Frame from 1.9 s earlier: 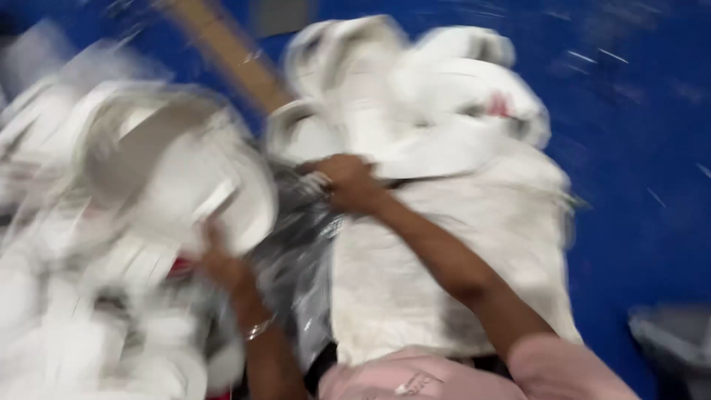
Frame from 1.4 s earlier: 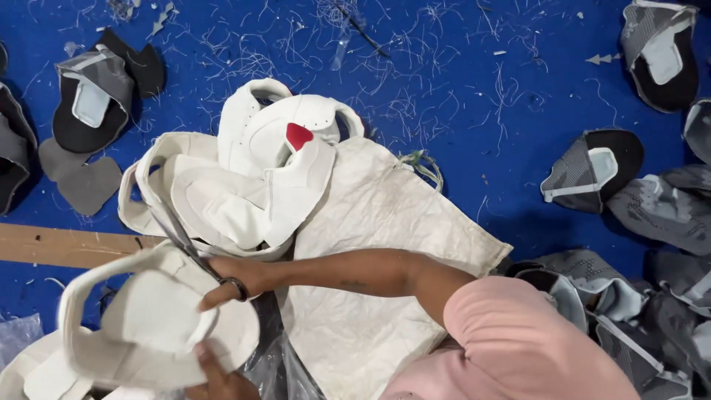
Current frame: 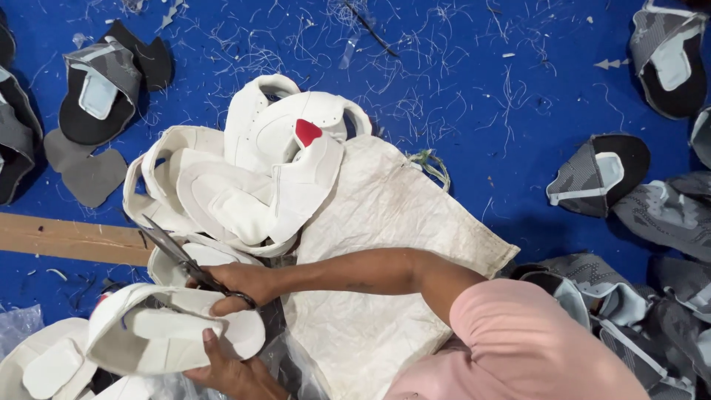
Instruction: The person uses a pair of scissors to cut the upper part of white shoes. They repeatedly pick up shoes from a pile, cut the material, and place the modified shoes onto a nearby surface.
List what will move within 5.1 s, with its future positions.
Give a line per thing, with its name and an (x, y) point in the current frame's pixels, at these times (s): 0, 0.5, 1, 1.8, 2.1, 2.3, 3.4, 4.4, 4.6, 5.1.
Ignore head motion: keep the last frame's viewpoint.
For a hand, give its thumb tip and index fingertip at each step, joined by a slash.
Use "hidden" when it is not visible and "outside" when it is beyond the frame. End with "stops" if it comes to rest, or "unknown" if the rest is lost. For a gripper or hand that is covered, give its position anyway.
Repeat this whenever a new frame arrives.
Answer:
black-handled scissors: (191, 267) (186, 270) (188, 328) (178, 328) (186, 296) (191, 305) (176, 237) (266, 198) (251, 206) (209, 224)
white shoe upper with red heel: (172, 330) (151, 334) outside outside outside outside (186, 283) (222, 235) (206, 251) outside
left hand: (210, 332)/(185, 335) (179, 358)/(182, 335) outside outside/(98, 395) outside/(109, 394) outside/(115, 389) (208, 304)/(208, 288) (210, 329)/(183, 325) (205, 330)/(205, 310) outside
right hand: (213, 314)/(189, 286) (204, 313)/(196, 279) (232, 335)/(215, 339) (227, 319)/(206, 325) (224, 284)/(203, 301) (228, 307)/(210, 313) (202, 254)/(183, 257) (240, 197)/(201, 197) (228, 204)/(186, 208) (202, 244)/(198, 240)

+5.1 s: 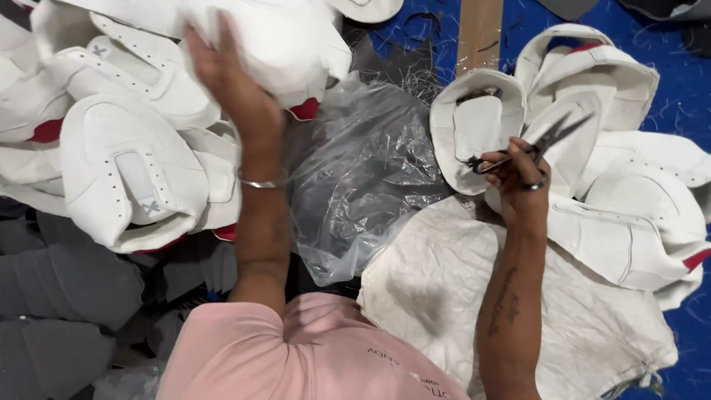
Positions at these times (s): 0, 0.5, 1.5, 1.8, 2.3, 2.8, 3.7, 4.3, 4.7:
black-handled scissors: (535, 151) (543, 156) (575, 137) (622, 156) (594, 149) (570, 154) (544, 163) (539, 257) (481, 267)
white shoe upper with red heel: (261, 39) hidden hidden hidden hidden outside outside hidden hidden
white shoe upper with red heel: (478, 128) (478, 128) (481, 38) (513, 137) (479, 176) (476, 165) (456, 173) (466, 206) (461, 210)
left hand: (233, 36)/(214, 12) (360, 107)/(358, 92) (415, 53)/(389, 8) (435, 179)/(424, 134) (468, 142)/(473, 149) (468, 126)/(459, 109) (469, 169)/(464, 167) (464, 205)/(465, 199) (461, 213)/(465, 212)
right hand: (516, 148)/(509, 139) (526, 148)/(514, 151) (535, 149)/(542, 129) (559, 162)/(572, 150) (538, 156)/(547, 136) (520, 165)/(521, 144) (509, 171)/(509, 160) (511, 269)/(520, 271) (495, 275)/(465, 279)

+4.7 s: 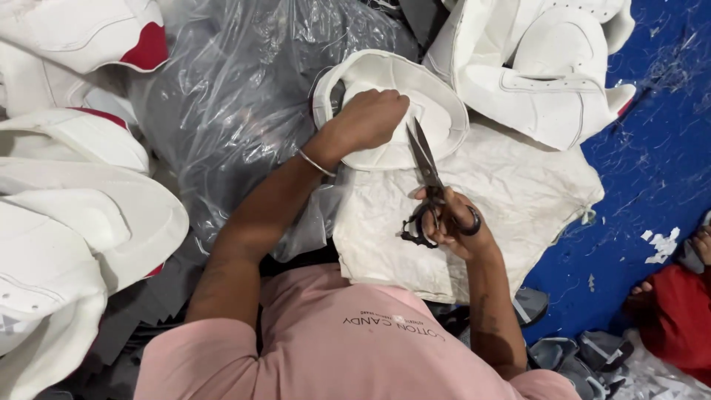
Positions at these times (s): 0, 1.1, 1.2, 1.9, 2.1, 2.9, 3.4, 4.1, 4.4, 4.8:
black-handled scissors: (431, 180) (444, 189) (440, 189) (438, 179) (438, 179) (478, 177) (461, 180) (524, 167) (519, 187) (506, 200)
white shoe upper with red heel: (389, 111) (393, 110) (390, 110) (396, 103) (394, 104) (442, 102) (416, 26) (431, 158) (432, 171) (429, 177)
left hand: (390, 117)/(394, 114) (406, 148)/(410, 146) (408, 143)/(415, 144) (404, 58)/(410, 43) (404, 107)/(410, 96) (432, 129)/(442, 76) (400, 62)/(400, 59) (428, 104)/(428, 86) (426, 119)/(423, 109) (444, 188)/(454, 172)
right hand: (449, 187)/(417, 196) (451, 198)/(426, 198) (447, 198)/(424, 198) (437, 192)/(422, 190) (438, 191)/(423, 189) (468, 189)/(450, 190) (451, 201)/(437, 186) (476, 184)/(492, 156) (473, 199)/(485, 175) (478, 213)/(478, 213)

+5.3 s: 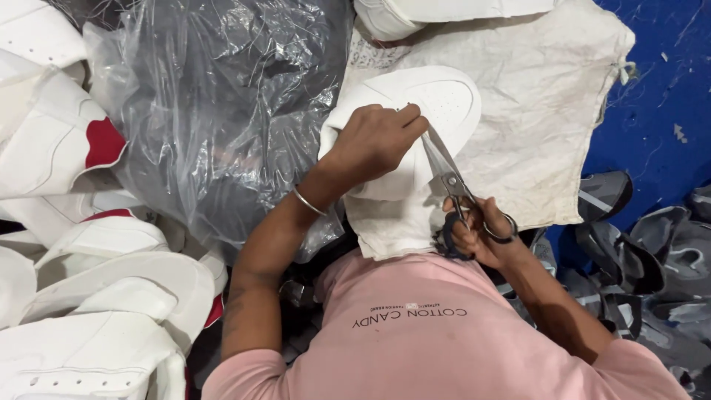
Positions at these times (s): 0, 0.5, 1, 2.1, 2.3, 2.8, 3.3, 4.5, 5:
black-handled scissors: (453, 183) (495, 132) outside outside (296, 5) (290, 7) outside outside outside
white shoe upper with red heel: (402, 124) (392, 105) (235, 17) outside outside outside outside outside outside
left hand: (411, 128)/(413, 126) (408, 159)/(388, 91) (217, 40)/(231, 15) (159, 23)/(169, 4) (142, 27)/outside (153, 24)/outside (125, 33)/(122, 5) outside outside
right hand: (490, 199)/(447, 210) (474, 171)/(474, 159) (432, 10)/outside (320, 8)/outside (337, 32)/outside (328, 41)/(324, 16) outside (299, 20)/outside outside

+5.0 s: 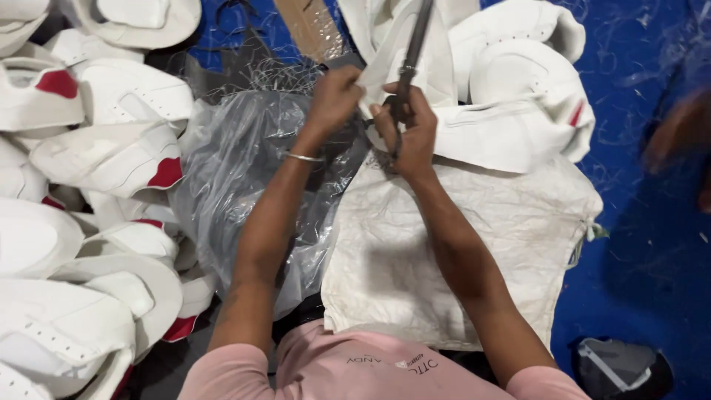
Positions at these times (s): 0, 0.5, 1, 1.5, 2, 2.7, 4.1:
black-handled scissors: (405, 78) (375, 96) (362, 101) (354, 141) (352, 165) (359, 128) (385, 129)
white shoe upper with red heel: (405, 56) (342, 51) stops
white shoe upper with red heel: (505, 133) (505, 133) (532, 130) (202, 53) (207, 20) (230, 59) (252, 106)
left hand: (365, 92)/(370, 85) (260, 61)/(248, 42) (504, 169)/(501, 110) (361, 98)/(353, 75) (249, 116)/(243, 97) (253, 71)/(249, 55) (250, 140)/(225, 107)
right hand: (372, 108)/(383, 91) (356, 126)/(369, 101) (365, 135)/(374, 118) (352, 138)/(354, 117) (391, 200)/(346, 193) (354, 175)/(342, 146) (363, 143)/(380, 111)

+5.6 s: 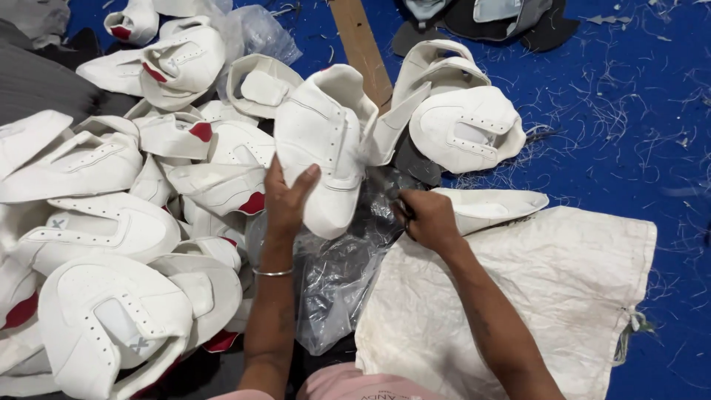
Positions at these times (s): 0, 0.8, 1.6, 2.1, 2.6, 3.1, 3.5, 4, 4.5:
black-handled scissors: (400, 209) (439, 177) (442, 169) (406, 171) (378, 188) (378, 191) (384, 186) (444, 161) (463, 157)
white shoe upper with red heel: (322, 150) (384, 166) (385, 167) (349, 158) (324, 147) (327, 145) (330, 140) (385, 171) (400, 163)
left hand: (315, 168)/(304, 145) (374, 191)/(372, 182) (378, 200)/(374, 188) (331, 176)/(329, 178) (317, 166)/(316, 169) (319, 161)/(319, 163) (322, 164)/(320, 166) (319, 186)/(313, 182) (419, 280)/(415, 270)
right hand: (393, 210)/(396, 196) (412, 197)/(408, 172) (415, 195)/(409, 171) (389, 203)/(413, 172) (385, 212)/(393, 187) (382, 218)/(392, 186) (379, 208)/(390, 190) (415, 189)/(408, 168) (428, 182)/(425, 155)

